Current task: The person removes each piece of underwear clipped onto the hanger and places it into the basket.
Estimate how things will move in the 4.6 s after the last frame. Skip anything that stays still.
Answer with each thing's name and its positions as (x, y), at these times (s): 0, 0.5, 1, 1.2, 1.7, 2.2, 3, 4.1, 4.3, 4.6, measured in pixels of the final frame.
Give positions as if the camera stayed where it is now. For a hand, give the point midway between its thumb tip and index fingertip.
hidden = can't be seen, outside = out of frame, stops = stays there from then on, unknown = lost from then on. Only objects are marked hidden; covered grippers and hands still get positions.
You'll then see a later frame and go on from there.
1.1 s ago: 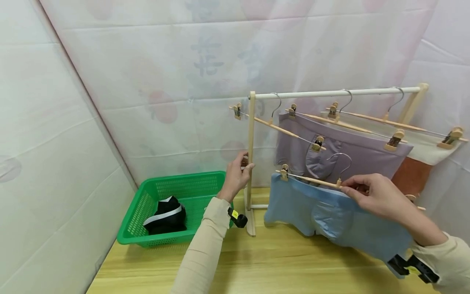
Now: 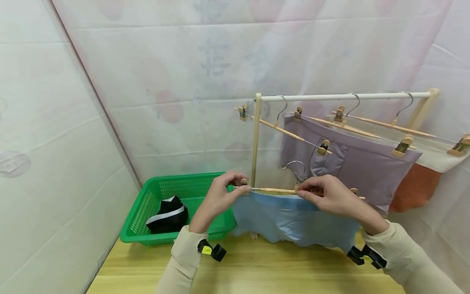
light blue boxer briefs: (294, 220) (289, 224) (291, 234) (294, 238) (294, 239) (293, 240) (292, 238) stops
wooden clip hanger: (296, 192) (288, 194) (286, 194) (285, 194) (280, 194) (274, 198) (269, 197) stops
left hand: (254, 186) (246, 192) (245, 193) (245, 192) (276, 196) (281, 200) (277, 197) stops
right hand: (302, 196) (293, 199) (290, 199) (289, 199) (286, 199) (283, 202) (316, 192) (315, 197) stops

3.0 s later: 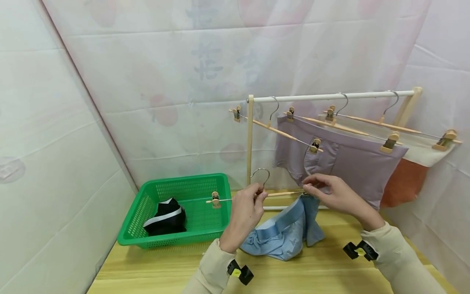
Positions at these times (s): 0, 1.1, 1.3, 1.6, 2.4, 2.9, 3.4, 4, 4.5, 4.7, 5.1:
wooden clip hanger: (264, 195) (260, 196) (260, 196) (260, 197) (263, 196) (265, 197) (267, 197) (273, 195) (290, 191) (299, 192) (315, 194)
left hand: (271, 195) (268, 197) (268, 197) (269, 197) (272, 197) (274, 198) (275, 198) (276, 195) (278, 212) (281, 220) (277, 227)
right hand: (309, 189) (308, 194) (308, 194) (308, 194) (312, 186) (289, 185) (275, 203) (282, 201) (297, 196) (306, 197) (322, 200)

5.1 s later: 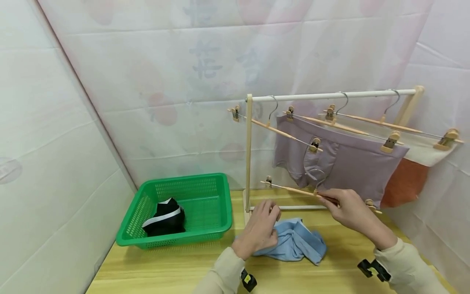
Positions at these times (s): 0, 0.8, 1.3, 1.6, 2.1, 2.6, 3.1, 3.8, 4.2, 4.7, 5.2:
light blue boxer briefs: (291, 241) (291, 240) (292, 242) (292, 245) (290, 246) (286, 238) (261, 221) (220, 188) (207, 192) (212, 205) (213, 212)
wooden clip hanger: (315, 194) (333, 200) (338, 201) stops
left hand: (276, 227) (292, 232) (298, 240) (295, 245) (288, 242) (281, 231) (269, 209) (218, 174) (205, 178) (212, 197) (212, 215)
right hand: (322, 201) (340, 206) (347, 206) stops

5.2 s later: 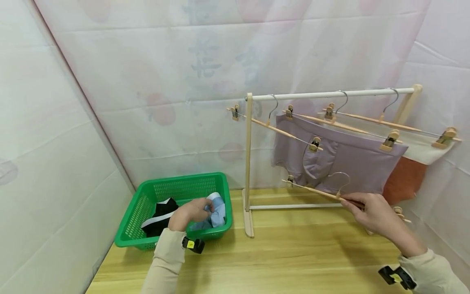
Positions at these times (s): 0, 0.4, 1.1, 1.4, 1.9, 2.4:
light blue boxer briefs: (214, 212) (211, 216) (206, 214) (204, 213) stops
wooden clip hanger: (338, 198) (341, 194) (351, 182) (348, 173) (336, 146) (321, 121)
left hand: (212, 215) (224, 201) (254, 146) (256, 151) stops
right hand: (346, 203) (349, 200) (361, 189) (358, 179) (345, 149) (331, 125)

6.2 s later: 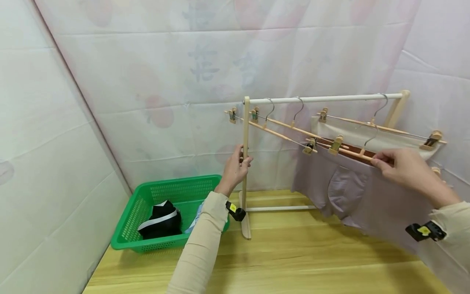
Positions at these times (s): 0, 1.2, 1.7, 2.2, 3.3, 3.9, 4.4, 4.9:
mauve boxer briefs: hidden (344, 224) (326, 223) (316, 223) (290, 230) (288, 228) (283, 231) (281, 230)
wooden clip hanger: hidden (349, 188) (327, 191) (317, 191) (289, 198) (288, 197) (286, 201) (284, 201)

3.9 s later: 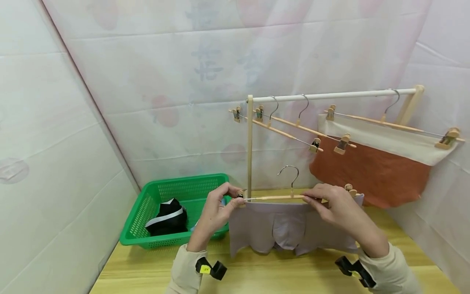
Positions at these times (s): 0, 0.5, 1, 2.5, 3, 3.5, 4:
mauve boxer briefs: (291, 229) (286, 231) (284, 231) (303, 246) (302, 247) (307, 244) (308, 243)
wooden clip hanger: (292, 197) (289, 201) (287, 201) (285, 200) (280, 202) (280, 203) (274, 200)
left hand: (247, 199) (243, 200) (241, 201) (277, 201) (281, 206) (280, 205) (274, 203)
right hand: (308, 203) (305, 204) (301, 204) (300, 204) (296, 207) (320, 194) (331, 196)

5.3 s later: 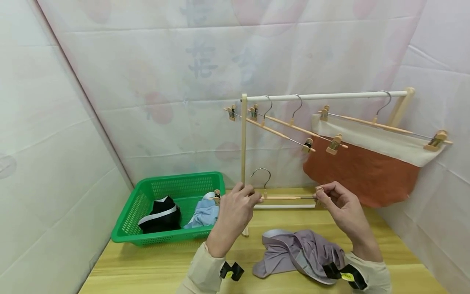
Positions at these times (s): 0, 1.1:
right hand: (323, 196) (282, 193)

